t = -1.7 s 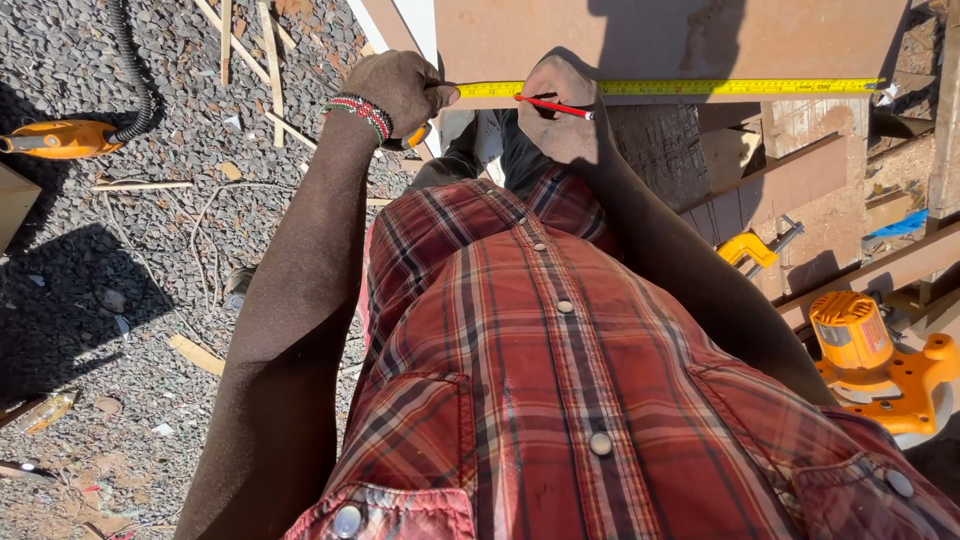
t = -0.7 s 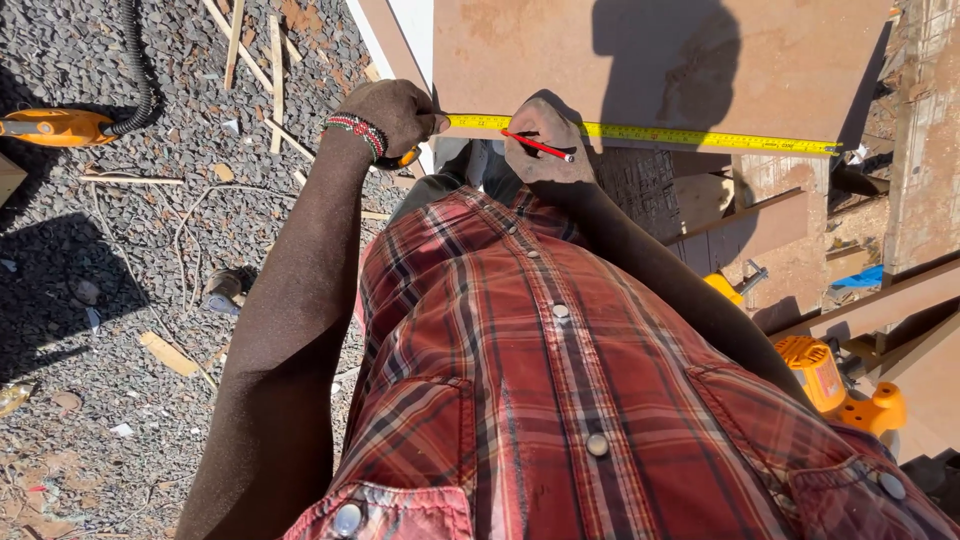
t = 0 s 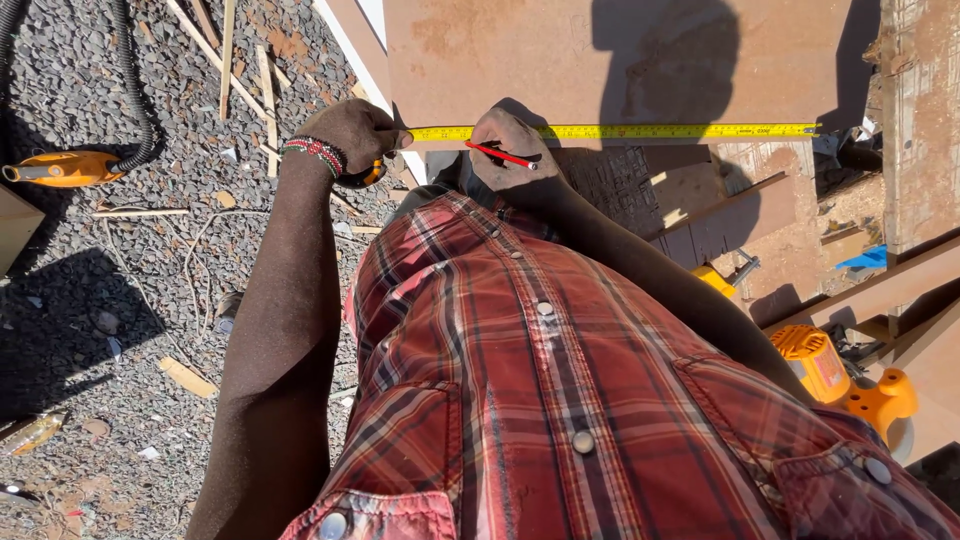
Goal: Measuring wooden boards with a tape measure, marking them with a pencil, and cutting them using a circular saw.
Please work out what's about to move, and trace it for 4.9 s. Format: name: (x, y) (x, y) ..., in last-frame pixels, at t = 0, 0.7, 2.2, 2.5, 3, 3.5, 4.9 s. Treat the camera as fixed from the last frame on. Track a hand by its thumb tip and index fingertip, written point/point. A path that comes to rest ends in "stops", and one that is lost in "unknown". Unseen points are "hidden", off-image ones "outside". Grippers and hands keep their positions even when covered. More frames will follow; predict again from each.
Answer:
left hand: (415, 137)/(397, 148) (415, 137)/(395, 150) (415, 134)/(388, 157) (415, 132)/(380, 161) (414, 130)/(382, 158) stops

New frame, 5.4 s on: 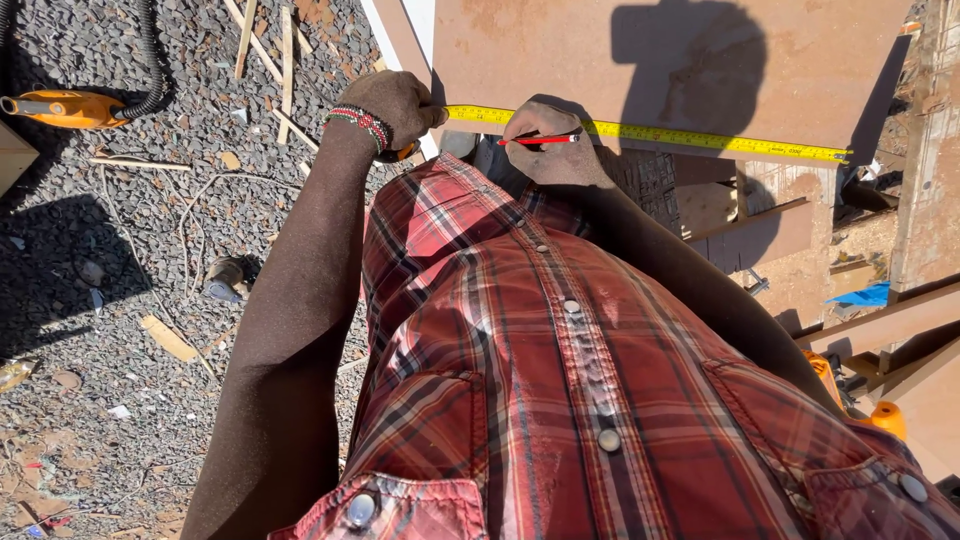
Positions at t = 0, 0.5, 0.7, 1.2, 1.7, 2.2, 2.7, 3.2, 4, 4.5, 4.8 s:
yellow tape measure: (406, 147) (405, 149) (401, 148) (405, 149) (403, 146) (425, 142) (572, 225) (724, 262) (791, 284) stops
red pencil: (542, 139) (541, 135) (539, 129) (545, 135) (604, 134) (727, 231) (733, 408) outside (725, 470) outside outside
orange circular saw: (858, 407) (858, 407) (858, 407) (858, 407) (858, 407) (858, 407) (858, 407) (858, 407) outside outside outside
left hand: (448, 110)/(413, 135) (448, 110)/(415, 133) (446, 109)/(418, 130) (450, 109)/(418, 131) (448, 111)/(420, 129) (492, 146)/(469, 128) (603, 233)/(604, 206) (736, 249)/(729, 252) (864, 420)/(834, 414) (863, 516)/(845, 526) outside
right hand: (506, 143)/(503, 148) (507, 131)/(522, 147) (507, 126)/(512, 139) (504, 130)/(532, 152) (572, 113)/(561, 101) (709, 197)/(707, 188) (742, 366)/(745, 358) (718, 513)/(728, 509) (738, 462)/(733, 454) outside outside

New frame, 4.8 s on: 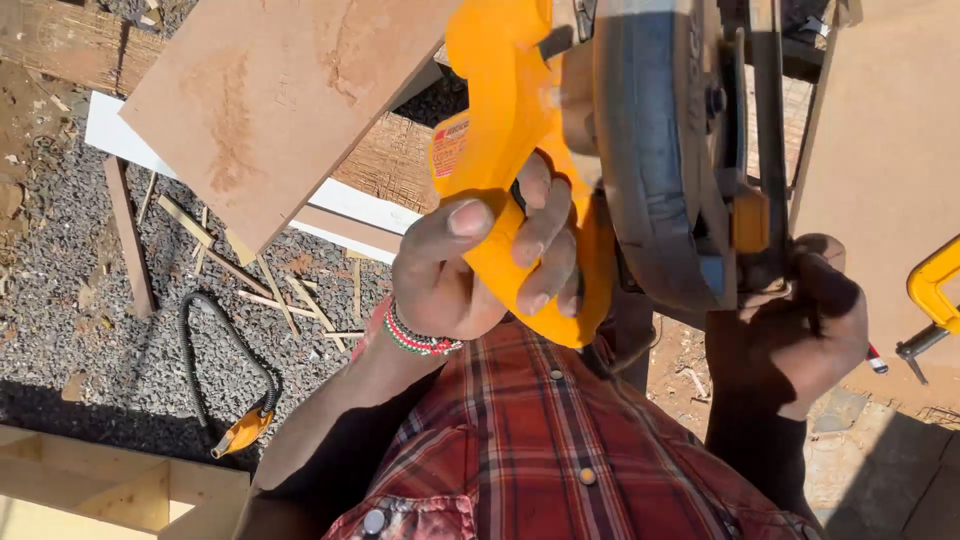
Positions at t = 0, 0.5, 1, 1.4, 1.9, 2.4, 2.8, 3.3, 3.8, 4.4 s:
red pencil: (870, 354) (475, 238) hidden hidden hidden hidden hidden hidden (307, 169) (302, 161)
orange circular saw: (600, 150) (170, 244) (285, 289) (240, 272) (243, 269) (257, 274) (254, 272) (252, 269) (212, 251) (208, 248)
left hand: (482, 213)/(543, 202) (149, 310)/(184, 287) (229, 321)/(259, 313) (197, 298)/(228, 292) (192, 291)/(221, 287) (185, 289)/(217, 283) (190, 287)/(219, 282) (185, 284)/(216, 282) (177, 280)/(216, 278) (175, 279)/(210, 280)
right hand: (807, 264)/(799, 280) (447, 239)/(426, 252) (365, 247)/(361, 246) (290, 229)/(312, 238) (308, 244)/(311, 241) (327, 262)/(336, 258) (328, 229)/(338, 243) (329, 227)/(339, 238) (282, 172)/(281, 178) (294, 178)/(286, 177)

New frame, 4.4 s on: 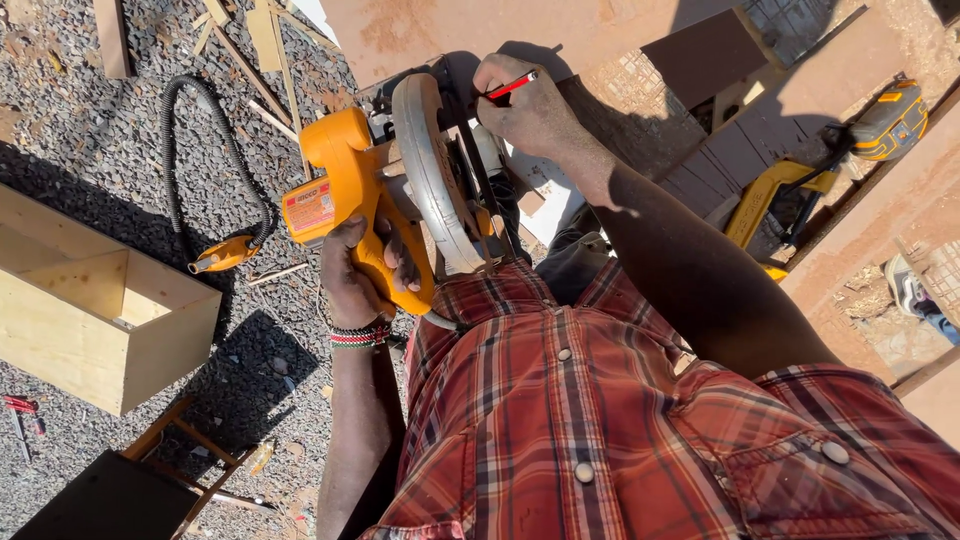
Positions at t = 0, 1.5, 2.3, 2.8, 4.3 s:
yellow tape measure: (890, 121) (890, 121) (890, 121) (890, 121) (919, 103)
red pencil: (509, 87) (496, 92) (539, 156) hidden outside
orange circular saw: (389, 183) (372, 185) (390, 189) (912, 206) (696, 295)
left hand: (358, 226)/(391, 234) (360, 223)/(396, 231) (371, 224)/(396, 228) (628, 188)/(641, 205) (900, 136)/(936, 75)
right hand: (485, 101)/(481, 100) (488, 110)/(474, 82) (517, 159)/(514, 151) (678, 179)/(675, 170) outside

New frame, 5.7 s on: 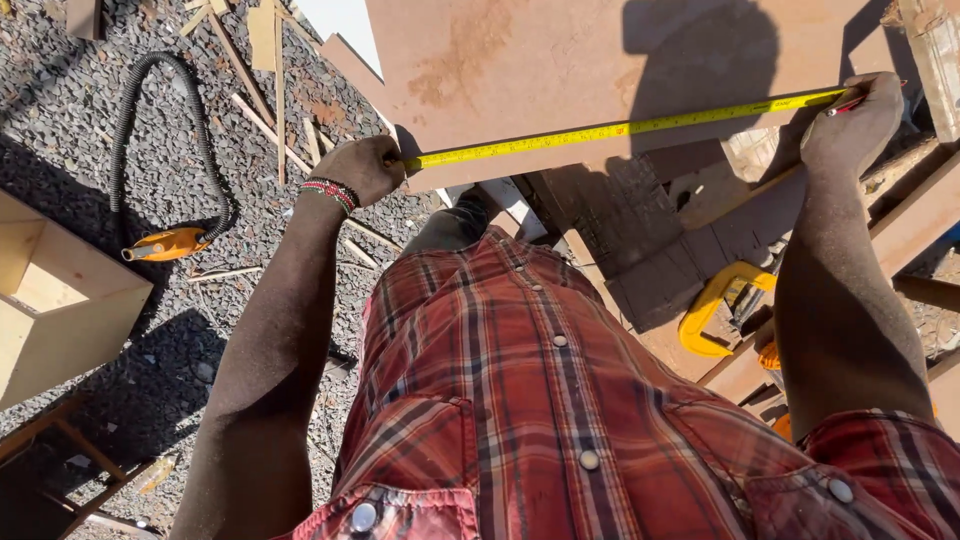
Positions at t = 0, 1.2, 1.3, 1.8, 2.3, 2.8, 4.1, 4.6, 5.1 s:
yellow tape measure: (390, 170) (406, 184) (407, 185) (409, 185) (411, 186) (411, 185) (411, 184) (386, 124) outside
red pencil: (846, 105) (539, 160) (532, 160) (536, 160) (536, 158) (534, 158) (537, 157) (644, 191) (656, 188)
left hand: (403, 168)/(394, 171) (426, 171)/(409, 183) (426, 171)/(409, 184) (429, 174)/(413, 182) (430, 174)/(414, 179) (429, 175)/(413, 182) (429, 170)/(412, 182) (424, 97)/(416, 104) outside
right hand: (867, 99)/(849, 92) (511, 165)/(513, 161) (503, 164)/(506, 162) (508, 165)/(507, 166) (508, 163)/(507, 166) (508, 163)/(506, 167) (506, 165)/(506, 168) (594, 177)/(592, 173) (609, 172)/(608, 168)

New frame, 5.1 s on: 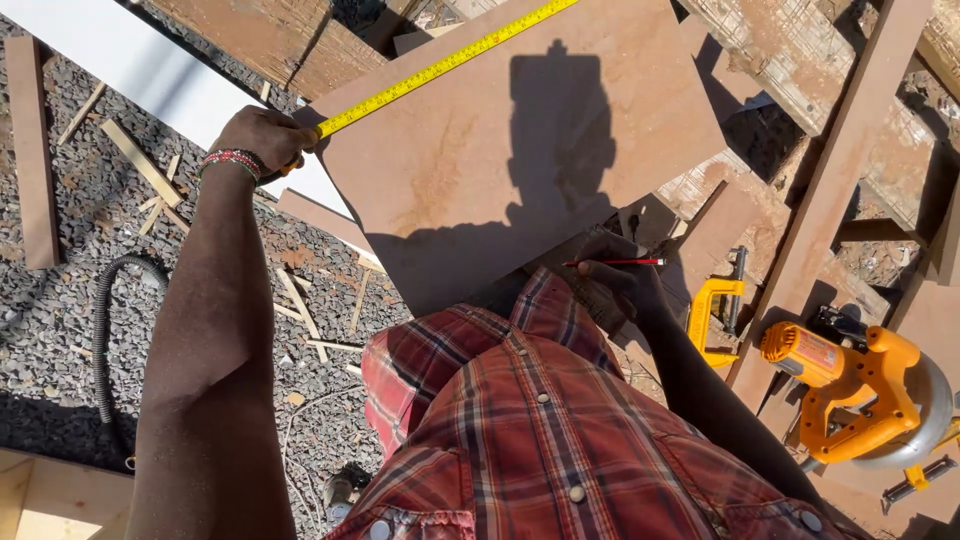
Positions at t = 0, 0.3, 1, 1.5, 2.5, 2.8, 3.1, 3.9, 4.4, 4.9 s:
yellow tape measure: (293, 150) (275, 130) (284, 128) (288, 136) (297, 136) (298, 136) (297, 134) (296, 133) (328, 201) (349, 271)
red pencil: (618, 262) (584, 210) (492, 90) (396, 65) (400, 63) (398, 62) (398, 59) (396, 59) (518, 162) (603, 263)
left hand: (315, 142)/(312, 149) (303, 120)/(295, 131) (304, 107)/(291, 132) (301, 115)/(295, 132) (308, 117)/(299, 137) (308, 115)/(301, 134) (307, 114)/(300, 133) (306, 115)/(297, 138) (350, 194)/(345, 179) (354, 259)/(341, 234)
right hand: (576, 261)/(573, 258) (548, 214)/(546, 213) (456, 100)/(458, 99) (374, 77)/(373, 76) (374, 78)/(375, 80) (372, 77)/(373, 84) (370, 77)/(373, 84) (373, 78)/(373, 83) (480, 177)/(478, 175) (579, 274)/(547, 247)

